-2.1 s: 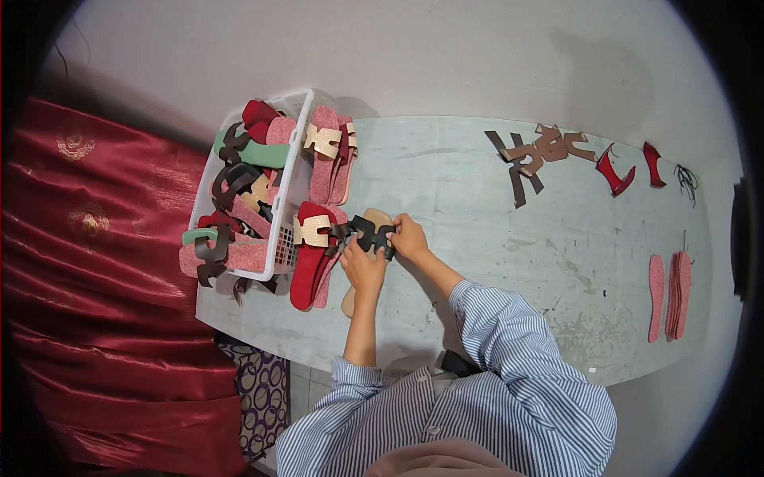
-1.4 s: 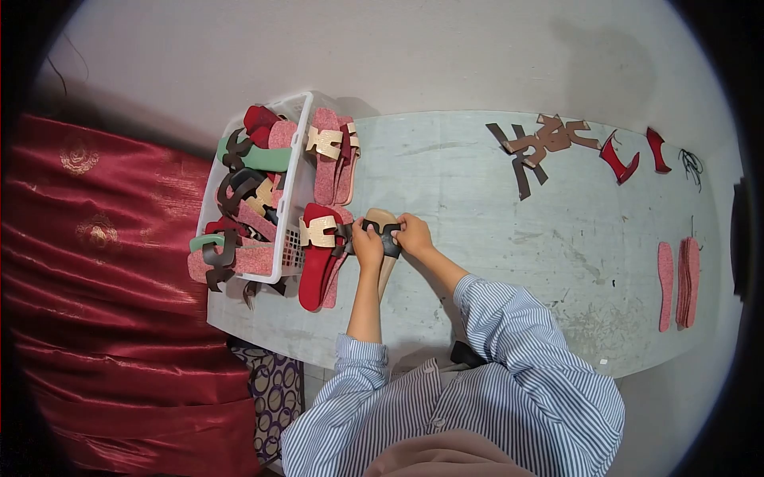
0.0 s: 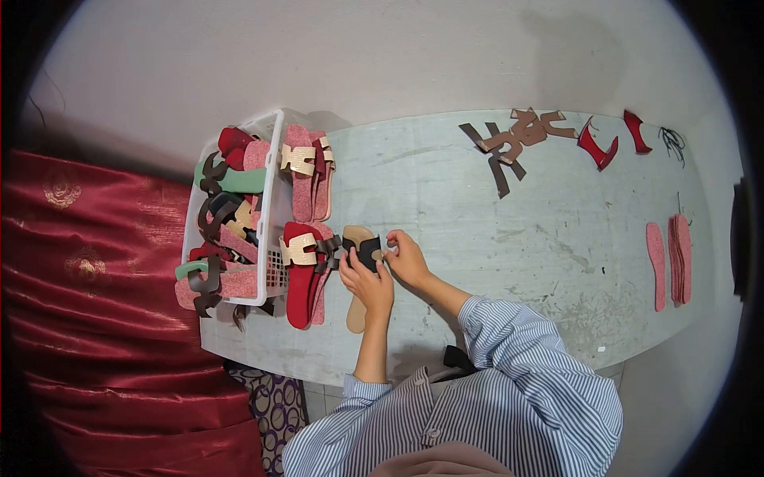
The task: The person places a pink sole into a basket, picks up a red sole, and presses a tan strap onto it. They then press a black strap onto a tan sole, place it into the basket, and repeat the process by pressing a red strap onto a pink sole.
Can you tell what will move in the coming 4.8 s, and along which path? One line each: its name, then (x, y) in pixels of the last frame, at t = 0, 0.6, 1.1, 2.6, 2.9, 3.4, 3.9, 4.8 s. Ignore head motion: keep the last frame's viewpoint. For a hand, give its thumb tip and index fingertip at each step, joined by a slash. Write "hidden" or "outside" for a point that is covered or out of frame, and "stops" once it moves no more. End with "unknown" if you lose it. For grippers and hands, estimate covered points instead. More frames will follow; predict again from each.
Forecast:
pink sole with tan underside: (657, 265) (657, 265) (657, 265) (643, 246) (611, 230) (568, 213) (565, 221) (580, 229)
wide red strap: (597, 147) (597, 147) (597, 147) (597, 147) (597, 147) (597, 147) (598, 147) (577, 205)
left hand: (377, 262)/(350, 250) (483, 290)/(484, 263) (546, 315)/(560, 285) (628, 296)/(627, 271) (626, 257)/(616, 252) (589, 223)/(575, 215) (579, 227)/(571, 220) (592, 239)/(585, 229)
right hand: (386, 252)/(390, 238) (520, 274)/(522, 263) (560, 316)/(568, 300) (651, 288)/(659, 277) (636, 280)/(629, 267) (602, 216)/(599, 211) (605, 165)/(618, 163) (606, 216)/(604, 199)

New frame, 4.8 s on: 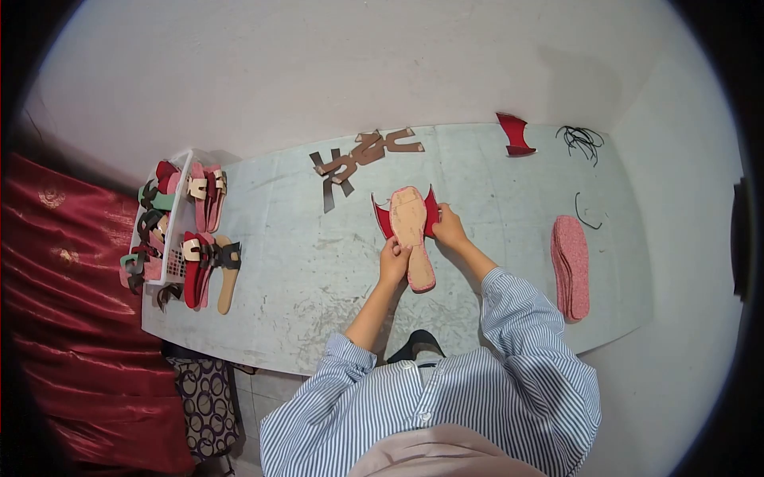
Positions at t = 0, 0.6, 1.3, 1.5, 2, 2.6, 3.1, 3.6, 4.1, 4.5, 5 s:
pink sole with tan underside: (413, 237) (419, 257) (420, 257) (421, 257) (421, 256) (420, 254) (419, 255) (414, 260) (386, 277) (354, 302) (306, 311)
wide red strap: (407, 215) (414, 236) (414, 231) (414, 228) (415, 230) (415, 229) (413, 228) (410, 229) (386, 254) (351, 278) (301, 294)
left hand: (410, 246)/(406, 236) (415, 265)/(404, 255) (401, 246)/(391, 230) (402, 246)/(395, 231) (405, 251)/(405, 237) (406, 239)/(402, 224) (407, 238)/(402, 225) (405, 245)/(395, 237) (361, 254)/(382, 250) (323, 280)/(344, 267) (270, 304)/(286, 289)
right hand: (434, 223)/(437, 206) (443, 246)/(444, 231) (430, 250)/(433, 229) (430, 249)/(432, 230) (426, 251)/(428, 232) (424, 247)/(425, 233) (422, 243)/(430, 225) (413, 244)/(426, 232) (372, 287)/(373, 261) (349, 283)/(362, 262) (305, 291)/(306, 277)

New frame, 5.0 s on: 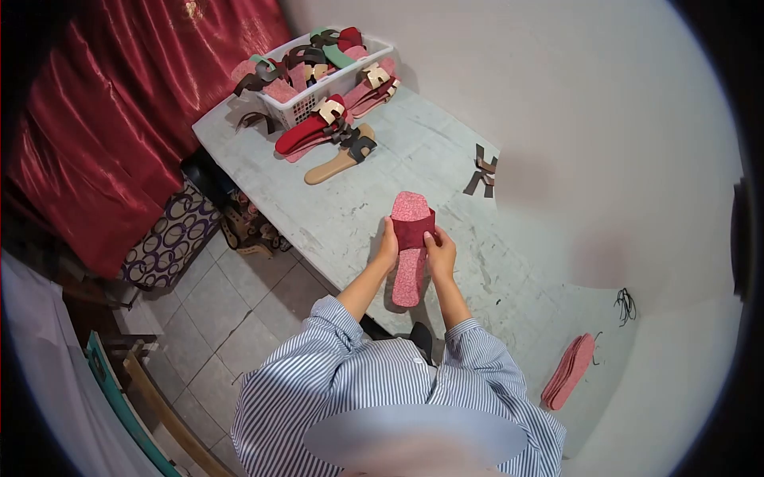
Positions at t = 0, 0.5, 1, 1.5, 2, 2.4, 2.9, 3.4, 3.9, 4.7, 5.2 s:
pink sole with tan underside: (411, 247) (394, 226) (360, 190) (347, 155) (343, 151) (343, 149) stops
wide red strap: (413, 231) (402, 215) (366, 182) (353, 150) (351, 147) stops
left hand: (385, 216)/(398, 216) (379, 193)/(383, 207) (345, 166)/(348, 170) (340, 132)/(339, 134) (341, 130)/(340, 132) (339, 137)/(335, 130) (379, 217)/(388, 199) (435, 251)/(447, 234) (504, 321)/(521, 310) (555, 396)/(562, 385) (556, 389)/(558, 380)
right hand: (426, 233)/(432, 224) (408, 221)/(409, 218) (369, 188)/(375, 184) (353, 158)/(360, 155) (350, 154)/(360, 155) (355, 153)/(368, 156) (393, 198)/(401, 189) (442, 245)/(454, 232) (512, 319)/(525, 310) (557, 393)/(569, 397) (560, 399)/(569, 400)

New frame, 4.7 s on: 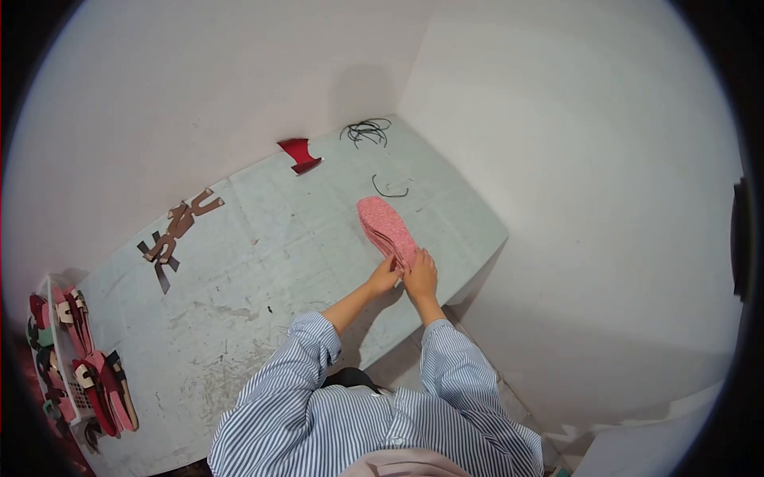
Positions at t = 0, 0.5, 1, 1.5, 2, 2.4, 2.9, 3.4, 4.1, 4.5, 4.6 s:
pink sole with tan underside: (392, 231) (395, 235) (332, 224) (202, 286) (198, 315) (204, 328) stops
dark H-shaped strap with brown underside: (159, 264) (159, 264) (159, 264) (159, 264) (159, 264) (159, 264) (159, 264) (159, 264) (157, 270) (147, 289) (142, 300)
left hand: (406, 271)/(400, 253) (401, 263)/(395, 254) (347, 259)/(363, 261) (210, 303)/(216, 297) (199, 332)/(194, 325) (195, 338)/(197, 343) (172, 311)/(173, 312) (174, 293)/(164, 292) (164, 295)/(165, 299) (144, 311)/(145, 317) (132, 315)/(134, 320)
right hand: (406, 264)/(419, 249) (413, 266)/(421, 253) (351, 269)/(351, 258) (228, 318)/(225, 313) (213, 336)/(217, 336) (214, 347)/(223, 345) stops

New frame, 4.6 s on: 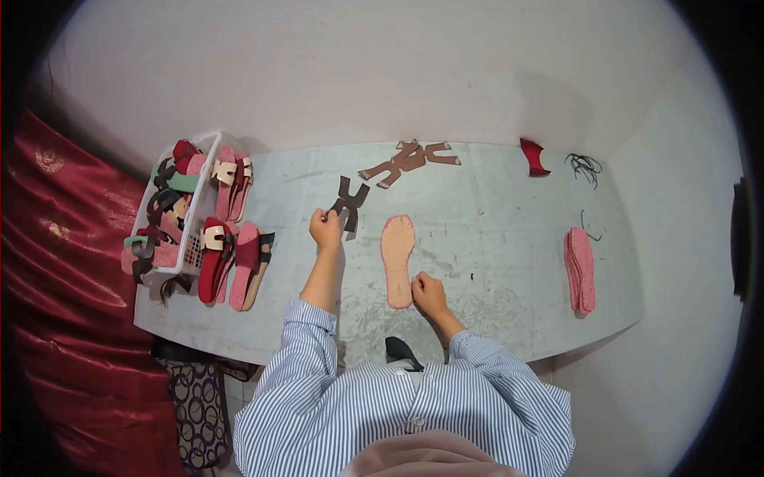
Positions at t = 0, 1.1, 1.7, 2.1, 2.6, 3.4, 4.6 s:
pink sole with tan underside: (398, 260) (398, 260) (397, 260) (406, 253) (426, 252) (401, 252) (399, 250)
dark H-shaped strap with brown underside: (347, 205) (354, 256) (360, 264) (376, 253) (395, 248) (397, 249) (415, 241)
left hand: (329, 213)/(328, 218) (349, 258)/(350, 255) (363, 273)/(347, 253) (380, 271)/(365, 248) (394, 268)/(393, 242) (389, 267)/(363, 240) (385, 254)/(381, 240)
right hand: (414, 280)/(417, 283) (416, 282)/(418, 285) (403, 273)/(415, 260) (390, 276)/(413, 248) (408, 274)/(429, 248) (402, 281)/(408, 253) (400, 281)/(407, 255)

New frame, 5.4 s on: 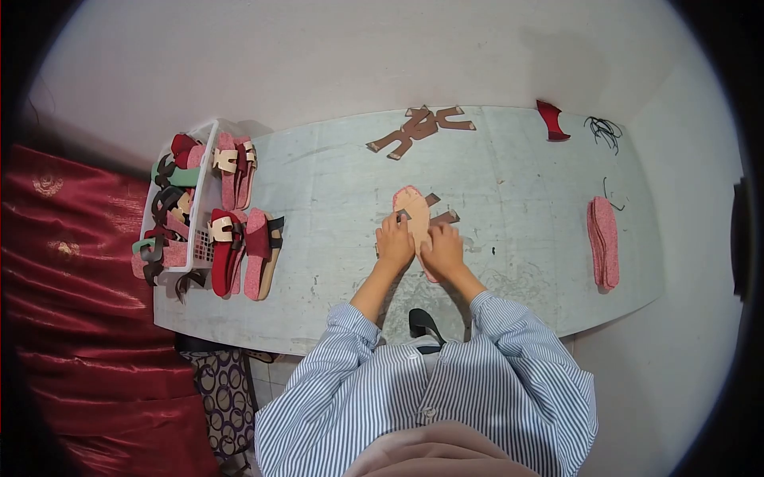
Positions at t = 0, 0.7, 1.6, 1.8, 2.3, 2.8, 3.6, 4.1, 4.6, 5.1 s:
dark H-shaped strap with brown underside: (432, 216) (415, 214) (417, 208) (418, 208) (410, 213) (411, 211) (408, 213) (411, 211) (412, 220) (411, 222)
right hand: (427, 246)/(433, 225) (424, 227)/(419, 208) (420, 205)/(419, 197) (420, 205)/(420, 197) (418, 207)/(423, 198) (418, 208)/(428, 199) (423, 207)/(429, 200) (415, 211)/(429, 204) (416, 207)/(425, 200) (419, 228)/(419, 201)

